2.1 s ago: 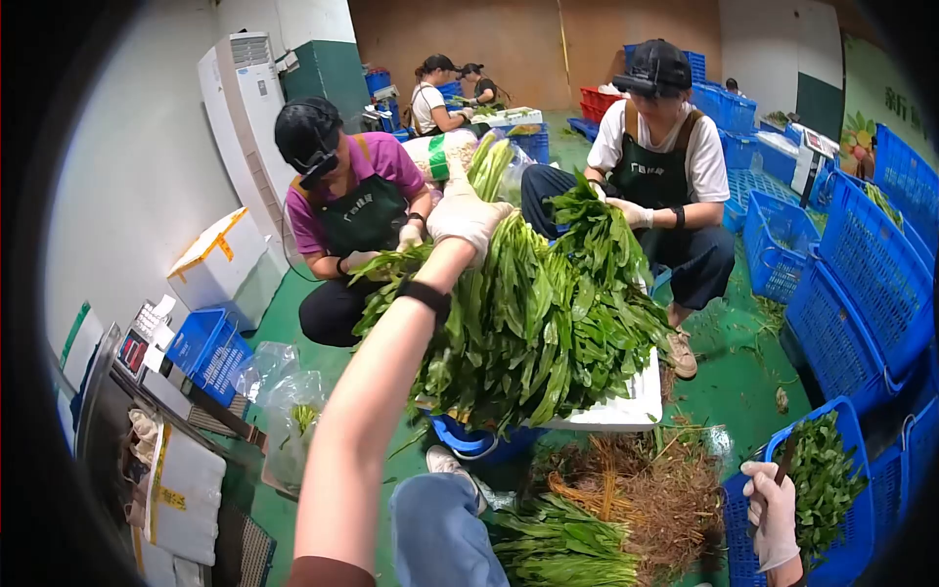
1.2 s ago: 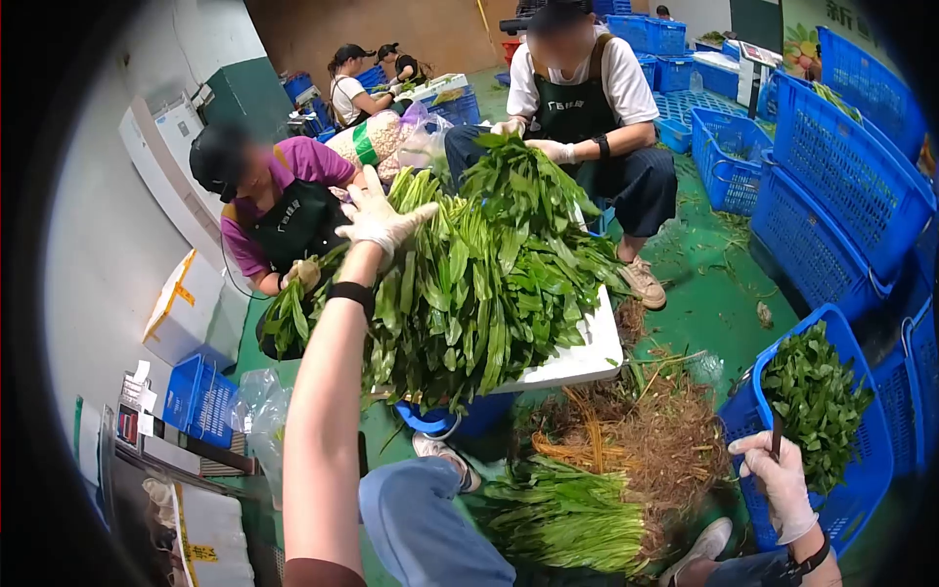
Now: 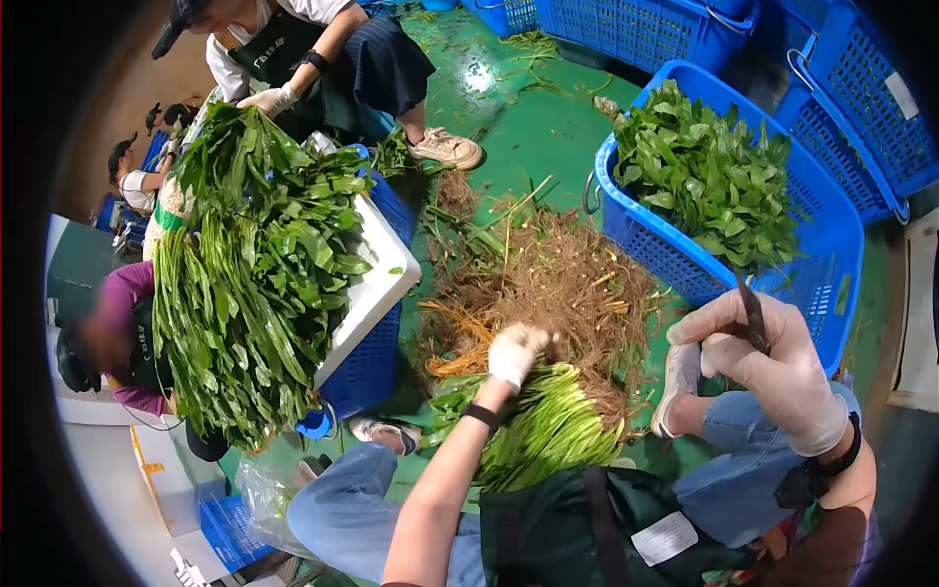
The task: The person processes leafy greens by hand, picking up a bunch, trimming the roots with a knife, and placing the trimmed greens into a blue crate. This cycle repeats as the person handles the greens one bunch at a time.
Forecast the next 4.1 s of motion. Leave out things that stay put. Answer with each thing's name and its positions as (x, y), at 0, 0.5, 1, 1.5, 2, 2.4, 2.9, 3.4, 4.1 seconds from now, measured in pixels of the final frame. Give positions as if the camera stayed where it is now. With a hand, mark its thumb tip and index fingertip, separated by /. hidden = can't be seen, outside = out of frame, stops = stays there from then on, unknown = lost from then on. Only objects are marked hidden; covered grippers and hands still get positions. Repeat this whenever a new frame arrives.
small knife: (753, 316) (744, 333) (735, 345) (708, 344) (678, 347) hidden hidden hidden hidden
bunch of long leafy greens: hidden hidden (487, 397) (462, 373) (475, 393) (430, 407) (460, 506) (445, 484) (449, 451)
left hand: (546, 339)/(540, 334) (575, 390)/(565, 374) (548, 382)/(548, 361) (515, 362)/(496, 338) (524, 383)/(511, 354) (456, 330)/(449, 333) (501, 436)/(514, 444) (497, 438)/(500, 433) (521, 460)/(521, 445)
right hand: (717, 359)/(685, 337) (706, 358)/(679, 344) (709, 365)/(683, 358) (682, 363)/(656, 360) (658, 372)/(637, 361) (624, 354)/(597, 342) (515, 416)/(537, 370) (537, 398)/(516, 351) (529, 419)/(531, 419)

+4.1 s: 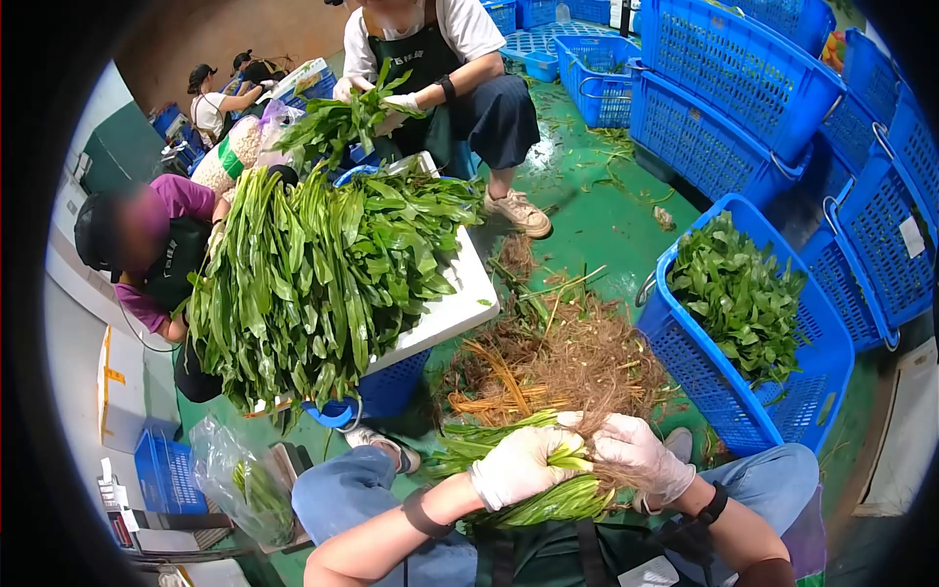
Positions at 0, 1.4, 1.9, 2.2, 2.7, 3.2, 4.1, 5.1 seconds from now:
small knife: hidden hidden (713, 330) (656, 368) (650, 379) (635, 393) (647, 429) (634, 419)
bunch of long leafy greens: (514, 458) (512, 454) (628, 358) (538, 447) (460, 422) (268, 254) hidden hidden
left hand: (577, 473)/(580, 460) (570, 445)/(549, 364) (506, 413)/(501, 342) (593, 460)/(583, 396) (493, 424)/(468, 389) (294, 210)/(268, 165) (547, 410)/(554, 399) (532, 386)/(533, 353)
right hand: (593, 440)/(589, 443) (565, 440)/(572, 395) (686, 323)/(686, 325) (613, 379)/(612, 374) (644, 398)/(654, 377) (626, 405)/(633, 385) (657, 445)/(658, 420) (619, 444)/(634, 386)

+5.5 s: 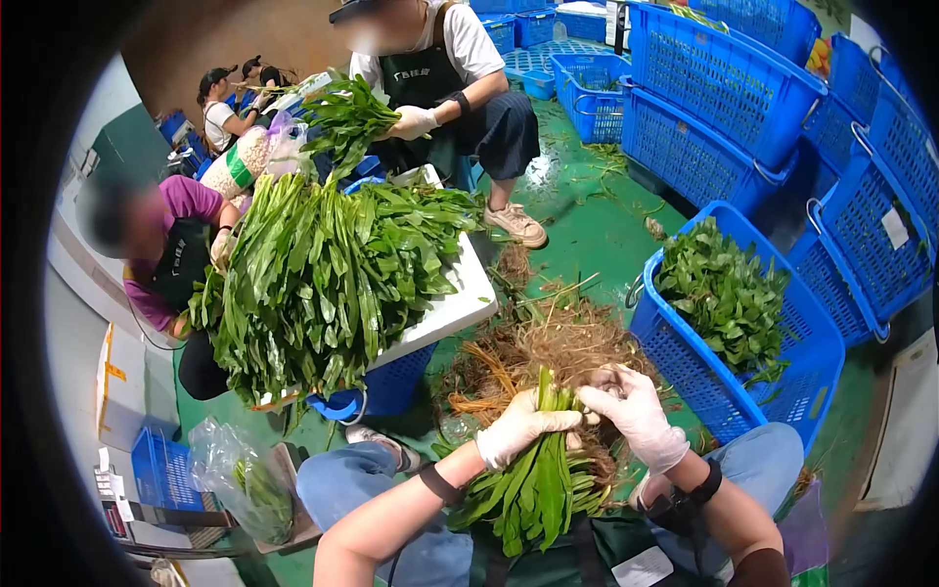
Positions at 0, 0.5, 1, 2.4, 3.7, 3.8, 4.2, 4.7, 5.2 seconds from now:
small knife: (606, 389) hidden hidden hidden (605, 400) (628, 384) (615, 405) (591, 389) (596, 394)
bunch of long leafy greens: (540, 467) (516, 459) (520, 456) (530, 464) (523, 478) (528, 477) (524, 481) (521, 476) (511, 472)
left hand: (579, 416)/(588, 403) (564, 405)/(562, 405) (567, 405)/(564, 404) (583, 422)/(586, 410) (580, 441)/(584, 435) (579, 430)/(584, 429) (582, 449)/(588, 444) (569, 410)/(576, 414) (553, 406)/(561, 408)
right hand: (583, 393)/(585, 382) (596, 405)/(584, 395) (617, 400)/(612, 392) (611, 394)/(589, 383) (584, 409)/(579, 400) (596, 394)/(590, 391) (591, 415)/(589, 402) (608, 403)/(591, 386) (617, 393)/(602, 371)

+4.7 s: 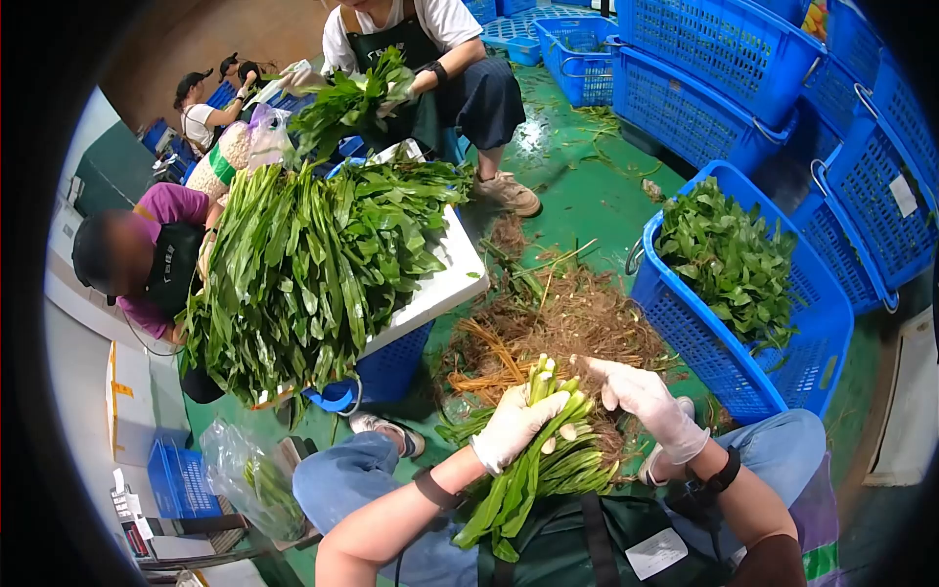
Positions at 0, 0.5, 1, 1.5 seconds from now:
small knife: (590, 370) (596, 376) (602, 383) (609, 391)
bunch of long leafy greens: (519, 467) (508, 462) (514, 463) (540, 478)
left hand: (566, 394)/(575, 396) (550, 389)/(559, 390) (555, 387)/(565, 391) (588, 437)/(561, 355)
right hand: (609, 385)/(590, 365) (619, 372)/(602, 348) (633, 353)/(619, 345) (549, 420)/(562, 368)

